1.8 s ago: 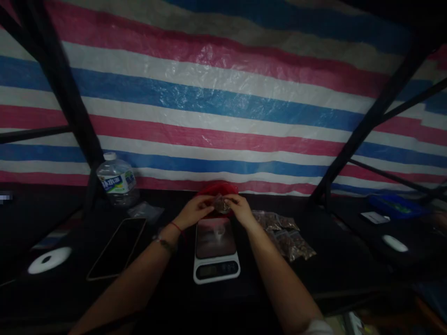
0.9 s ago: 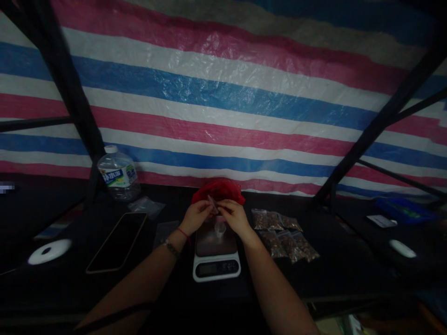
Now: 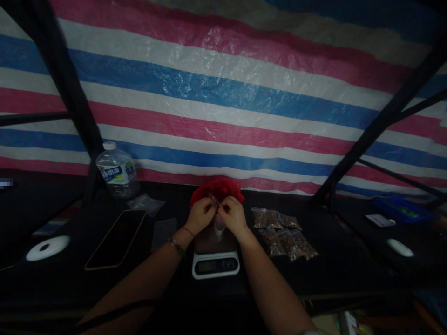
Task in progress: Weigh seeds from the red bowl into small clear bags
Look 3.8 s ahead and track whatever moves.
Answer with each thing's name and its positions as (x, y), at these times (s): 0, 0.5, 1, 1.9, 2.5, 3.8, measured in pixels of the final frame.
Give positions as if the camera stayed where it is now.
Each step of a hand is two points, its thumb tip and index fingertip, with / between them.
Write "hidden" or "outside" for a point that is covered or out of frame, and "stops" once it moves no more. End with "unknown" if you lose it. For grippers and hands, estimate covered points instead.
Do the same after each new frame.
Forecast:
small clear zip bag: (215, 203) (214, 200) (220, 197) (215, 193) (214, 196) (159, 213)
left hand: (213, 206)/(213, 210) (207, 204)/(208, 208) (205, 200)/(208, 203) (199, 196)/(199, 186) (193, 198)/(195, 188) (156, 222)/(158, 217)
right hand: (222, 205)/(221, 209) (226, 199)/(224, 191) (229, 196)/(229, 193) (221, 186)/(217, 185) (221, 186)/(219, 187) (246, 208)/(240, 210)

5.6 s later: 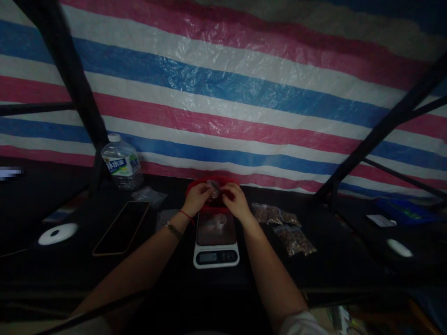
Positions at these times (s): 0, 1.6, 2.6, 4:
small clear zip bag: (214, 190) (220, 192) (220, 193) (188, 185)
right hand: (224, 196)/(219, 190) (230, 192)/(228, 187) (228, 187)/(224, 185) (235, 192)/(235, 190)

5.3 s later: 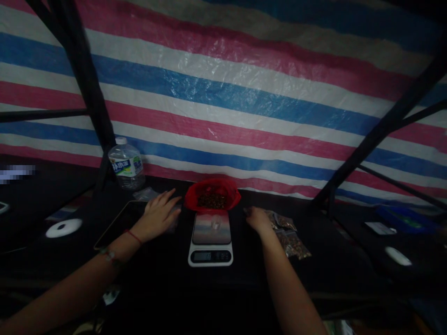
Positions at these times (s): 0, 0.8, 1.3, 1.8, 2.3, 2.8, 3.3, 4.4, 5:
small clear zip bag: (250, 214) (211, 196) (210, 202) (212, 202) (214, 203) (214, 200) (212, 199) (206, 195) (204, 193)
left hand: (178, 210)/(181, 200) (212, 196)/(212, 200) (214, 205)/(217, 208) (213, 205)/(217, 207) (213, 207)/(212, 212) (214, 207)/(212, 213) (207, 200)/(211, 202) (193, 188)/(197, 183) (194, 189)/(197, 183)
right hand: (250, 217)/(249, 213) (222, 202)/(214, 200) (213, 210)/(209, 201) (217, 205)/(213, 203) (219, 205)/(217, 206) (218, 204)/(216, 208) (225, 200)/(224, 193) (212, 192)/(210, 188) (210, 188)/(206, 185)

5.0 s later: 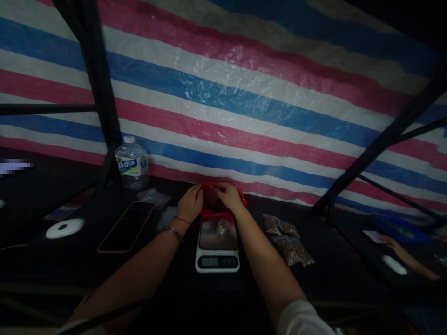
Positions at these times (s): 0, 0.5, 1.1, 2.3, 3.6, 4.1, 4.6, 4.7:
small clear zip bag: (212, 196) (215, 195) (222, 196) (234, 203) (170, 220) (173, 217) stops
small clear zip bag: (272, 224) (272, 224) (272, 224) (272, 224) (272, 224) (268, 218) (229, 202) (226, 202)
left hand: (201, 191)/(203, 186) (201, 191)/(203, 186) (201, 191)/(203, 185) (225, 208)/(221, 196) (184, 221)/(184, 209) (201, 201)/(204, 193) (224, 199)/(225, 196) (222, 199)/(221, 200)
right hand: (217, 191)/(212, 188) (221, 189)/(217, 187) (228, 192)/(227, 191) (244, 196)/(242, 198) unknown

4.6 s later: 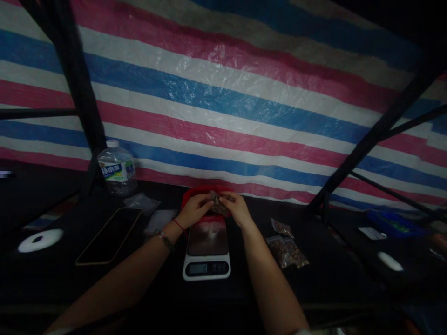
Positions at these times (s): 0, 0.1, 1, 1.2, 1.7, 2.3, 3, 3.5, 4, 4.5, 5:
small clear zip bag: (218, 205) (216, 205) (210, 206) (210, 206) (212, 208) (214, 209) (216, 201) (201, 202) (203, 198) (205, 196) (211, 193)
left hand: (213, 202)/(215, 198) (212, 202)/(211, 203) (211, 208)/(212, 209) (211, 208)/(212, 209) (208, 212)/(207, 216) (204, 207)/(208, 209) (193, 198)/(197, 191) (189, 199)/(194, 187) (190, 198)/(196, 190) (191, 199)/(196, 188) (197, 200)/(197, 190)
right hand: (221, 198)/(220, 194) (221, 197)/(222, 193) (211, 212)/(207, 204) (214, 209)/(209, 207) (218, 210)/(216, 214) (222, 207)/(222, 195) (224, 202)/(226, 197) (208, 197)/(206, 193) (211, 192)/(207, 189) (215, 189)/(210, 189) (223, 189)/(222, 189)

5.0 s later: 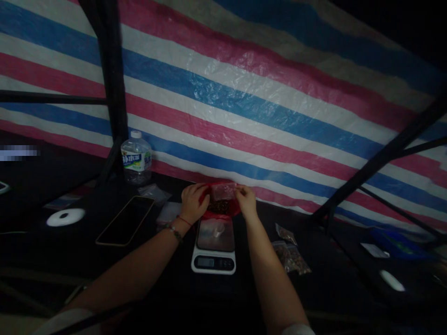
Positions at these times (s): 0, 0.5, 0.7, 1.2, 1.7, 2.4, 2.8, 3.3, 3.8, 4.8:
small clear zip bag: (223, 192) (227, 198) (228, 197) (177, 213) (171, 219) (175, 213) stops
small clear zip bag: (285, 234) (285, 234) (285, 234) (285, 234) (285, 234) (284, 234) (263, 206) (225, 197) (219, 203) (222, 204)
left hand: (208, 197)/(209, 188) (217, 198)/(216, 188) (216, 195)/(214, 191) (170, 213)/(170, 213) (185, 217)/(185, 206) (185, 197)/(185, 190) (209, 199)/(212, 199) (218, 202)/(219, 200) (219, 205)/(218, 209) (215, 202)/(216, 203)
right hand: (234, 190)/(233, 189) (231, 205)/(233, 200) (231, 205)/(232, 202) (240, 201)/(241, 200) (240, 201)/(240, 200) (275, 227)/(277, 226) (267, 204)/(266, 210) (228, 198)/(227, 199) (221, 207)/(218, 208) (229, 202)/(227, 197)

